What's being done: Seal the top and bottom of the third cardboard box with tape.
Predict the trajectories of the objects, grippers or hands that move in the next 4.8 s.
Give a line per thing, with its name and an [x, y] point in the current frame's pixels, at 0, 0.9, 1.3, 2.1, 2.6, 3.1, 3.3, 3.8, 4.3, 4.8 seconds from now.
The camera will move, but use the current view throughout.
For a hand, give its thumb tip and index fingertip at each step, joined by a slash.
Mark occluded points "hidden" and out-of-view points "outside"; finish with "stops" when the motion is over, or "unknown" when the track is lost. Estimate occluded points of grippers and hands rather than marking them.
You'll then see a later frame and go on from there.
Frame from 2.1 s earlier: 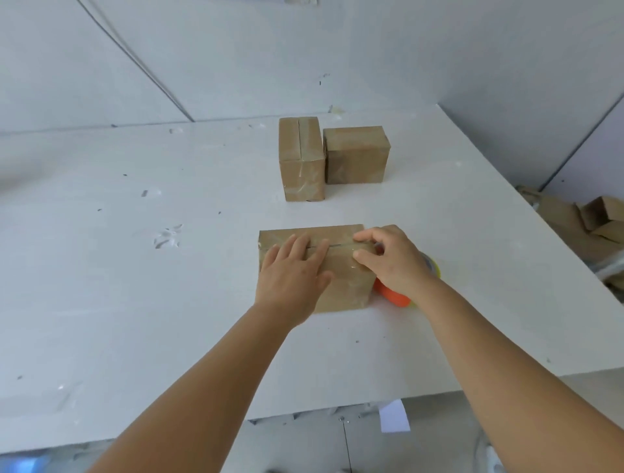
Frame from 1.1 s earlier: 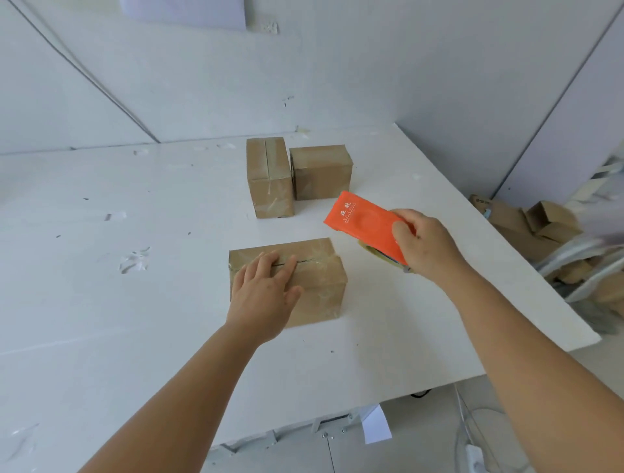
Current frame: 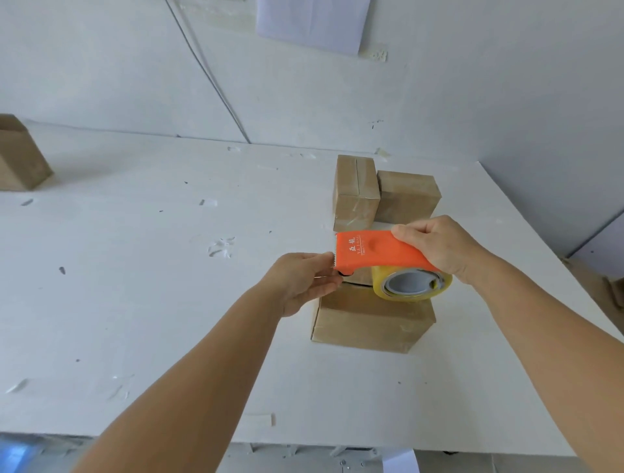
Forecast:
taped brown cardboard box: [372, 312] [372, 312] [373, 311] [376, 306] [378, 298] [382, 298] [377, 296] [376, 296] [386, 296] [373, 302]
orange tape dispenser: [392, 261] [360, 258] [356, 258] [389, 257] [491, 274] [489, 282] [490, 284] [545, 300] [499, 293] [511, 299]
left hand: [335, 254]/[342, 267] [300, 276]/[303, 287] [310, 285]/[303, 293] [350, 318]/[341, 256] [353, 319]/[339, 257] [375, 306]/[371, 257] [427, 320]/[419, 267] [419, 318]/[430, 278] [434, 319]/[454, 288] [434, 328]/[427, 322]
right hand: [390, 224]/[387, 237] [346, 226]/[364, 249] [343, 228]/[357, 250] [373, 237]/[389, 250] [477, 252]/[481, 261] [463, 264]/[471, 273] [463, 265]/[475, 277] [522, 281]/[530, 291] [481, 284]/[502, 280] [482, 282]/[507, 289]

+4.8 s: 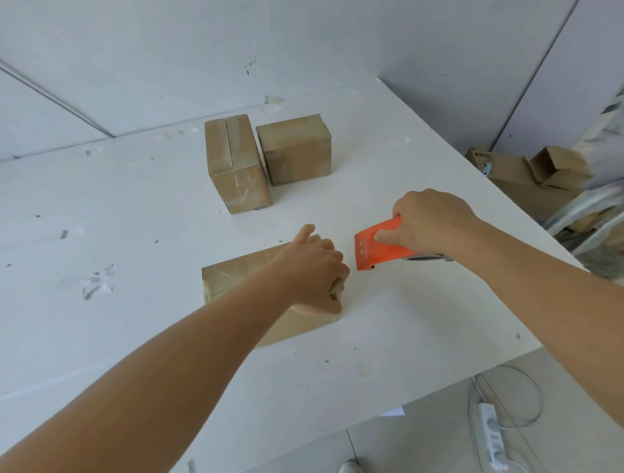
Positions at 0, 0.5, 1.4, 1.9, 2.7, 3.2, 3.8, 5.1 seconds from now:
taped brown cardboard box: [273, 291] [268, 295] [293, 308] stops
orange tape dispenser: [402, 242] [402, 231] [321, 237] [266, 231] [302, 176] [273, 169] [335, 181] [341, 222]
left hand: [338, 298]/[332, 292] [346, 299]/[340, 243] [228, 238]/[250, 249] [215, 216]/[238, 230] [260, 203]/[270, 208] [243, 189]/[247, 204] [207, 234]/[211, 245] [234, 255]/[242, 257]
right hand: [377, 228]/[405, 226] [390, 207]/[406, 218] [329, 201]/[329, 205] [283, 198]/[293, 196] [302, 164]/[302, 165] [288, 155]/[287, 158] [337, 173]/[341, 173] [338, 209]/[345, 218]

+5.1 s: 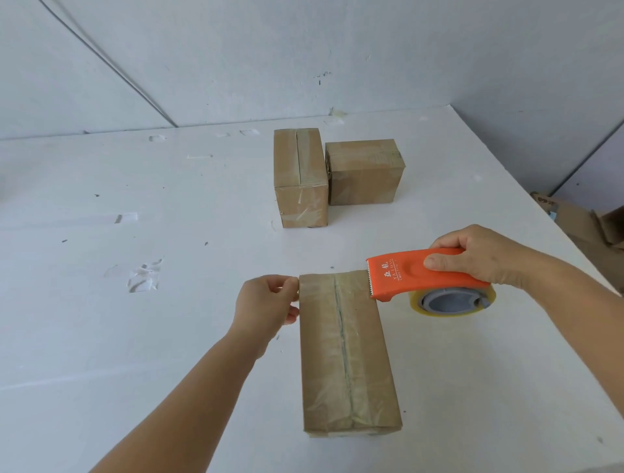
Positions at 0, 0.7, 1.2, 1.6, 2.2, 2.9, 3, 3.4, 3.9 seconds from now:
orange tape dispenser: [430, 279] [460, 278] [483, 281] [450, 282] [432, 315] [446, 322] stops
left hand: [293, 282]/[299, 284] [369, 301]/[371, 261] [373, 303]/[396, 278] [371, 301]/[387, 291] [367, 300]/[358, 275] [358, 314]/[331, 255] [359, 311]/[346, 261] [357, 308]/[307, 261] [354, 313]/[324, 287]
right hand: [421, 258]/[422, 266] [446, 257]/[446, 261] [450, 268]/[467, 269] [427, 269]/[448, 268] [409, 312]/[433, 300] [352, 298]/[345, 256] [349, 296]/[339, 269] [352, 289]/[357, 263] [351, 290]/[348, 289]

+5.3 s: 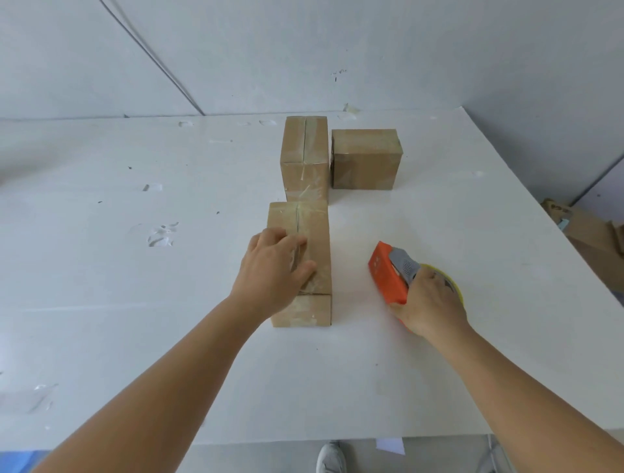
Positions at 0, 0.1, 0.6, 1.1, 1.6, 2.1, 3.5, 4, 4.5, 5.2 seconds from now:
orange tape dispenser: [411, 279] [413, 280] [414, 305] [361, 388] [347, 344] [357, 312] [433, 276] [394, 295] [399, 293] [448, 287]
left hand: [312, 258]/[304, 232] [311, 258]/[302, 229] [302, 248]/[315, 259] [278, 288]/[300, 319] [275, 285]/[283, 298] [281, 276]/[288, 285] [222, 267]/[228, 283] [256, 286]/[253, 294] [299, 282]/[316, 259] [325, 305]/[351, 275]
right hand: [390, 300]/[422, 278] [395, 299]/[416, 286] [428, 284]/[436, 301] [362, 360]/[387, 352] [367, 330]/[373, 318] [356, 301]/[384, 305] [418, 258]/[434, 272] [378, 285]/[394, 292] [375, 284]/[399, 291] [425, 281]/[451, 287]

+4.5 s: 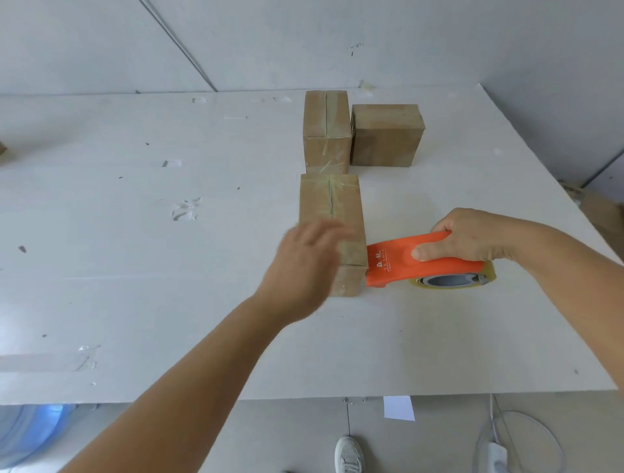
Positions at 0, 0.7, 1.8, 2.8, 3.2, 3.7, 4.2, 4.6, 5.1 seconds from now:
taped brown cardboard box: [332, 232] [332, 233] [325, 234] [325, 235] [324, 235] [325, 236] [315, 240] [262, 188] [261, 123]
orange tape dispenser: [429, 260] [475, 254] [438, 277] stops
left hand: [333, 248]/[349, 227] [355, 272]/[380, 244] [313, 259]/[313, 217] [306, 270]/[308, 245] [303, 262]/[307, 242] [300, 265]/[300, 243] [294, 256]/[297, 273] [247, 213]/[261, 233] [249, 158]/[245, 168]
right hand: [406, 251]/[428, 259] [458, 247]/[480, 255] [354, 257]/[351, 248] [357, 275]/[353, 255] [346, 255]/[356, 239] [358, 260]/[354, 253] [355, 248]/[361, 226] [304, 204]/[310, 194] [299, 176]/[292, 152]

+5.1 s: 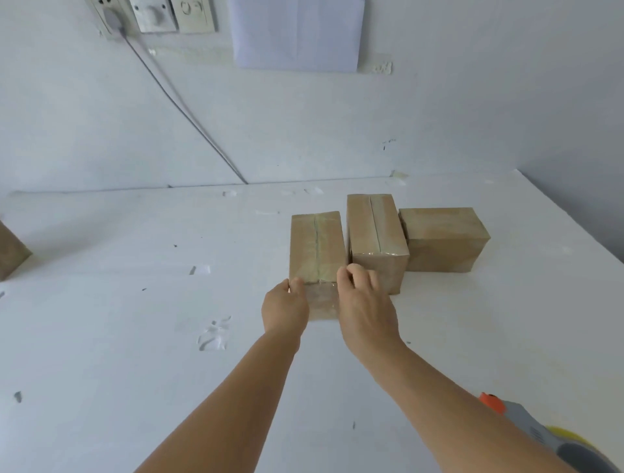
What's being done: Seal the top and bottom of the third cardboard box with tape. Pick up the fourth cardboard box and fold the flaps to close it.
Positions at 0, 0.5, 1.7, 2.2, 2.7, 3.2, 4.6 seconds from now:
taped brown cardboard box: [318, 263] [325, 234] [298, 248] stops
untaped brown cardboard box: [11, 252] [11, 252] [11, 252] [11, 252] [11, 252] [31, 248] [88, 314]
left hand: [294, 284]/[291, 300] [302, 242]/[308, 257] outside outside outside outside outside
right hand: [353, 305]/[343, 275] [355, 269]/[349, 233] outside outside outside outside outside

